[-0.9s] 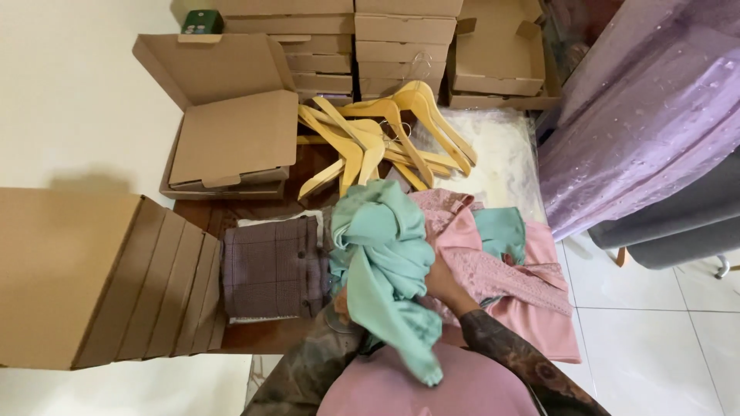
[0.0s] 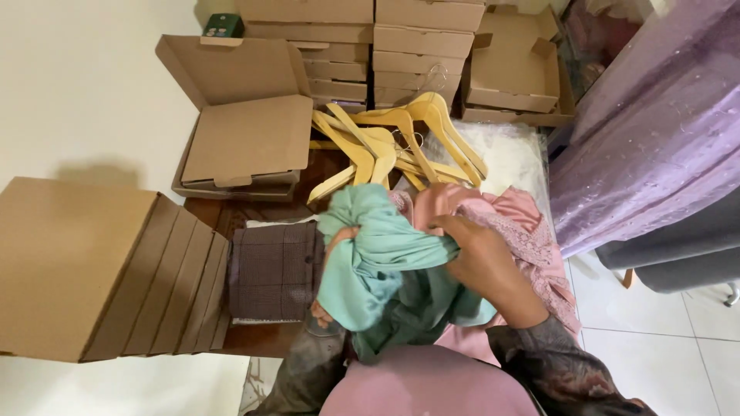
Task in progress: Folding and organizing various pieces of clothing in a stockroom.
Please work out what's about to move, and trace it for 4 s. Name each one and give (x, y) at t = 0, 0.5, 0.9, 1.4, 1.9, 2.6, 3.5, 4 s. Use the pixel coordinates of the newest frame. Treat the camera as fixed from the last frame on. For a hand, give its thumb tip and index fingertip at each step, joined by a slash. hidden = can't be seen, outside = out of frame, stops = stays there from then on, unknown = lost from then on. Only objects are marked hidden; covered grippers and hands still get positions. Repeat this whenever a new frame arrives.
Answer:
mint green garment: (387, 263) (423, 213) (492, 191) (442, 240) (439, 246) (451, 242) (429, 228) (412, 253)
left hand: (309, 185)/(323, 181) (318, 175)/(331, 176) (328, 199)/(337, 204) (358, 287)/(369, 289) (288, 278)/(290, 272) (323, 249)/(271, 235) (285, 216)/(289, 212) (293, 316)/(275, 296)
right hand: (438, 249)/(433, 222) (584, 181)/(589, 174) outside (542, 316)/(551, 296) (582, 344)/(581, 328) (564, 269)/(580, 250) (508, 296)/(505, 279) (384, 282)/(370, 257)

